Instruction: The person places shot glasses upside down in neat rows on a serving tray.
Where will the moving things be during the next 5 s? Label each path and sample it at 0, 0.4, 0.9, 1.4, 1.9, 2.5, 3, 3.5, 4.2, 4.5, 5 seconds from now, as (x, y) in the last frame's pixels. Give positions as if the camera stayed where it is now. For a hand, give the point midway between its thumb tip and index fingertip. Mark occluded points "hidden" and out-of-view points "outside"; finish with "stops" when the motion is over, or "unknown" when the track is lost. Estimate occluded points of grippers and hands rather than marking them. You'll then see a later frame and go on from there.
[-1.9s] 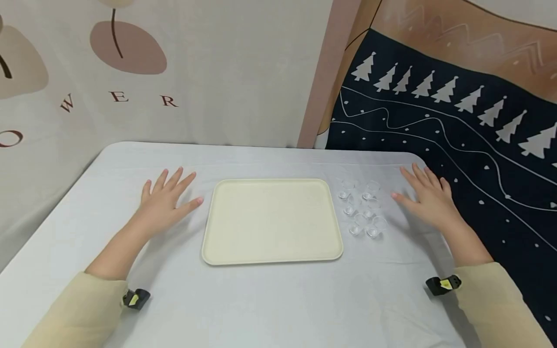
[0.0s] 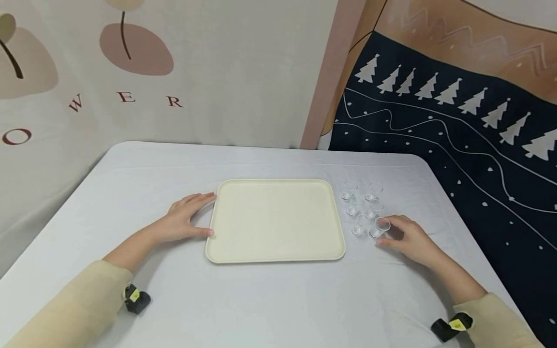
clear shot glass: (379, 228) (379, 228) (380, 229) (382, 229) (377, 227) (364, 224) (341, 218) (307, 213) (274, 211) (265, 211) (245, 207)
right hand: (371, 233) (370, 233) (370, 233) (372, 233) (365, 232) (352, 230) (329, 224) (304, 220) (271, 212) (256, 208) (233, 203)

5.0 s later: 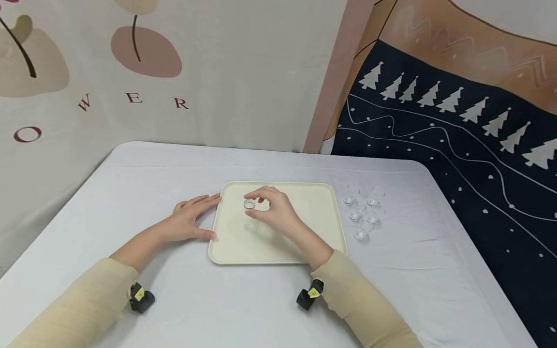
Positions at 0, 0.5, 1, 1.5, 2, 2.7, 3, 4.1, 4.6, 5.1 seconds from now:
clear shot glass: (249, 209) (232, 207) stops
right hand: (237, 205) (220, 202) (217, 202) (224, 202) (260, 202) (330, 213) (348, 215) (357, 229) (353, 234) (354, 235)

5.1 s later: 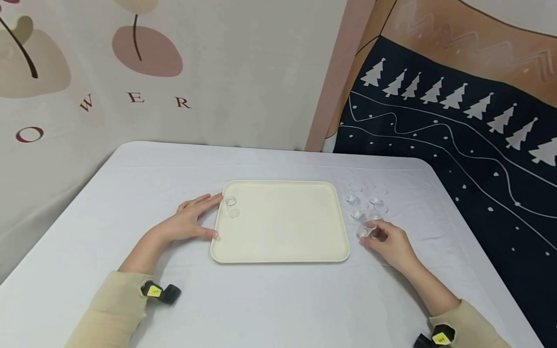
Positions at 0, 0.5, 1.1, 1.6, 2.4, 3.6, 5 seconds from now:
clear shot glass: (366, 229) (366, 224) (339, 211) (318, 203) (282, 203) (251, 205) (251, 206)
right hand: (356, 234) (354, 229) (335, 216) (315, 205) (276, 196) (240, 201) (298, 206)

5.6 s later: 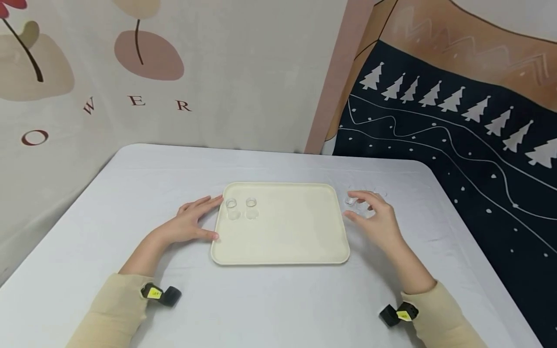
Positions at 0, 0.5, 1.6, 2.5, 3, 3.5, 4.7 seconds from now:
clear shot glass: (376, 215) (376, 215) (376, 215) (378, 215) (384, 210) (381, 205) (340, 210)
right hand: (340, 204) (364, 195) (370, 214) (370, 219) (372, 214) (371, 209) (339, 205)

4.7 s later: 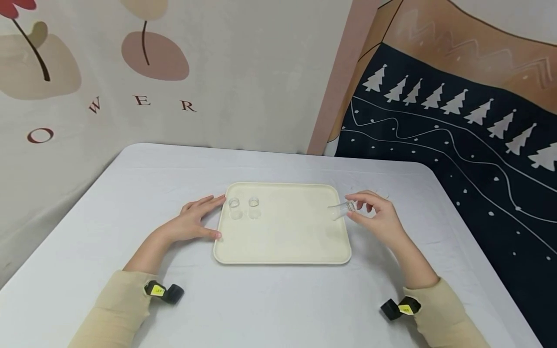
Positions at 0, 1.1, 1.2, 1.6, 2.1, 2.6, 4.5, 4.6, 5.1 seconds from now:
clear shot glass: (341, 210) (291, 204) (287, 204) (277, 207) stops
right hand: (340, 205) (281, 199) (278, 198) (267, 201) (263, 204) (274, 204) (354, 206) (354, 207) (352, 215)

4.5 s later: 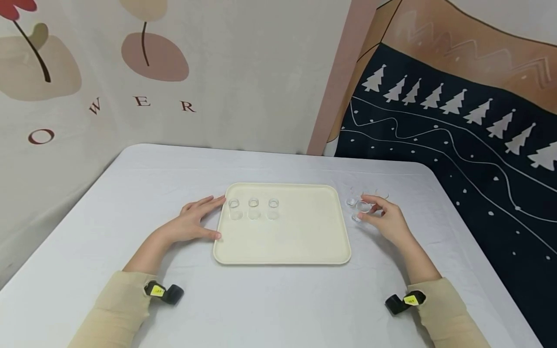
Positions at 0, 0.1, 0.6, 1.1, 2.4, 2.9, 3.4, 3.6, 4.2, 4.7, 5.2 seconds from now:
clear shot glass: (360, 213) (360, 213) (361, 213) (362, 212) (348, 205) (337, 205) (316, 204) (308, 205) (296, 208) stops
right hand: (353, 206) (353, 207) (352, 215) (352, 215) (344, 206) (329, 201) (307, 198) (299, 199) (286, 203) (282, 205) (288, 203)

